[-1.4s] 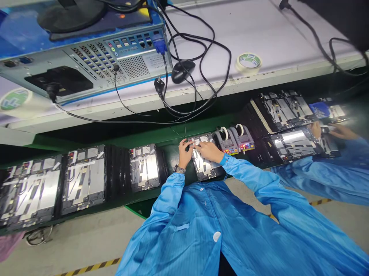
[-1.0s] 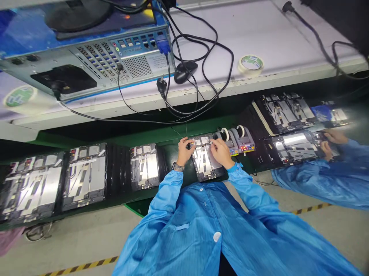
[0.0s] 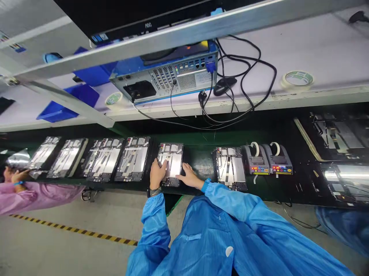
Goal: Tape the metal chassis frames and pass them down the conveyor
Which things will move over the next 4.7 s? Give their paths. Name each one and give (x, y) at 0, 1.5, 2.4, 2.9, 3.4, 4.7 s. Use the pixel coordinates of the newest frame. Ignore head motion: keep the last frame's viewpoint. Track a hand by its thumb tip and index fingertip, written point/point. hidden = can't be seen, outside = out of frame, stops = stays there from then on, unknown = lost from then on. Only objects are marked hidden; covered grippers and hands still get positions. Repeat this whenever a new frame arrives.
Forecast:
left hand: (166, 161)/(159, 158) (216, 164)/(213, 160) (216, 158)/(216, 158) (218, 158)/(216, 157) (218, 159)/(216, 156) (233, 178)/(233, 165)
right hand: (176, 177)/(180, 162) (258, 172)/(257, 175) (225, 158)/(226, 158) (225, 158)/(226, 157) (226, 160)/(226, 158) (233, 159)/(233, 160)

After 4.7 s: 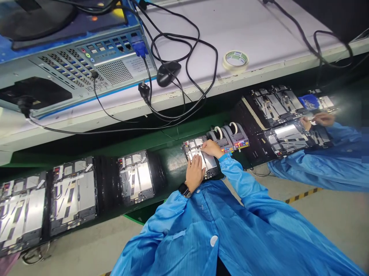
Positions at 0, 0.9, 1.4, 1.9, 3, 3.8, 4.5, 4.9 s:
left hand: (205, 168)/(203, 156) (207, 167)/(205, 155) (207, 167)/(204, 155) (207, 167)/(203, 155) (199, 166)/(196, 155) (200, 161)/(198, 154) (205, 142)/(199, 135) (205, 141)/(199, 136)
right hand: (202, 149)/(203, 150) (201, 149)/(202, 150) (202, 149)/(203, 150) (200, 149)/(208, 147) (242, 152)/(243, 153) (240, 154)/(247, 153) (208, 140)/(213, 127) (209, 139)/(208, 124)

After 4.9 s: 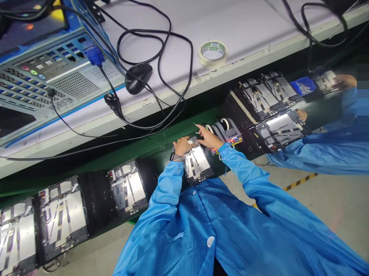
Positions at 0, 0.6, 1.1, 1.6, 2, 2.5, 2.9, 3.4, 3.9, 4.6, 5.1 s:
left hand: (195, 143)/(190, 138) (195, 144)/(189, 139) (195, 144)/(189, 139) (195, 144)/(189, 139) (195, 144)/(189, 139) (196, 144)/(189, 139) (196, 144)/(189, 139) (195, 144)/(189, 138) (174, 152)/(172, 145) (178, 154)/(174, 150) (179, 152)/(174, 150)
right hand: (199, 140)/(197, 124) (197, 139)/(194, 122) (197, 143)/(188, 134) (197, 143)/(188, 135) (197, 143)/(188, 133) (196, 145)/(188, 132) (198, 140)/(198, 127) (195, 145)/(198, 129) (184, 153)/(180, 141) (181, 150)/(171, 142) (182, 150)/(173, 140)

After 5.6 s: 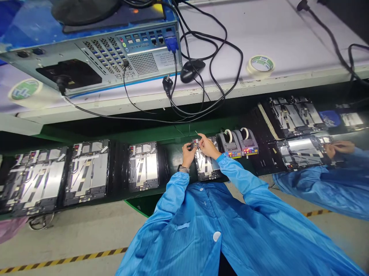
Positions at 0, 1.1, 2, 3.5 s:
metal chassis frame: (208, 159) (208, 159) (208, 159) (165, 167)
left hand: (196, 147)/(191, 144) (195, 148)/(197, 144) (196, 147)/(197, 144) (160, 171)/(150, 163)
right hand: (202, 146)/(198, 134) (202, 148)/(199, 148) (204, 152)/(198, 148) (175, 181)/(178, 160)

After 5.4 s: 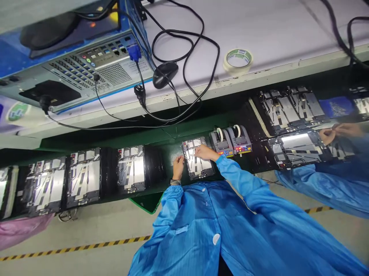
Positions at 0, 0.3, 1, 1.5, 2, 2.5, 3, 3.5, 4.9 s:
left hand: (183, 155)/(184, 156) (183, 153)/(184, 153) (184, 152)/(185, 153) (186, 153)/(184, 153) (186, 154)/(184, 152) (186, 154)/(184, 152) (193, 155)/(184, 149) (194, 154)/(182, 150) unknown
right hand: (196, 156)/(198, 157) (192, 153)/(192, 153) (193, 153)/(192, 152) (193, 153)/(192, 152) (197, 152)/(200, 154) (200, 152)/(200, 154) (199, 151)/(200, 150) (206, 149)/(210, 151) (242, 158)/(244, 158)

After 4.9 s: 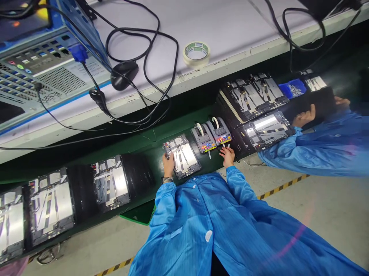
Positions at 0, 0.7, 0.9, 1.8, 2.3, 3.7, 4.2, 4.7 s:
right hand: (224, 148)/(227, 148) (224, 145)/(227, 147) (223, 145)/(228, 146) (188, 137)/(188, 124) (186, 139)/(181, 126) (184, 143)/(180, 131) (183, 133)/(184, 126) (172, 149)/(165, 143)

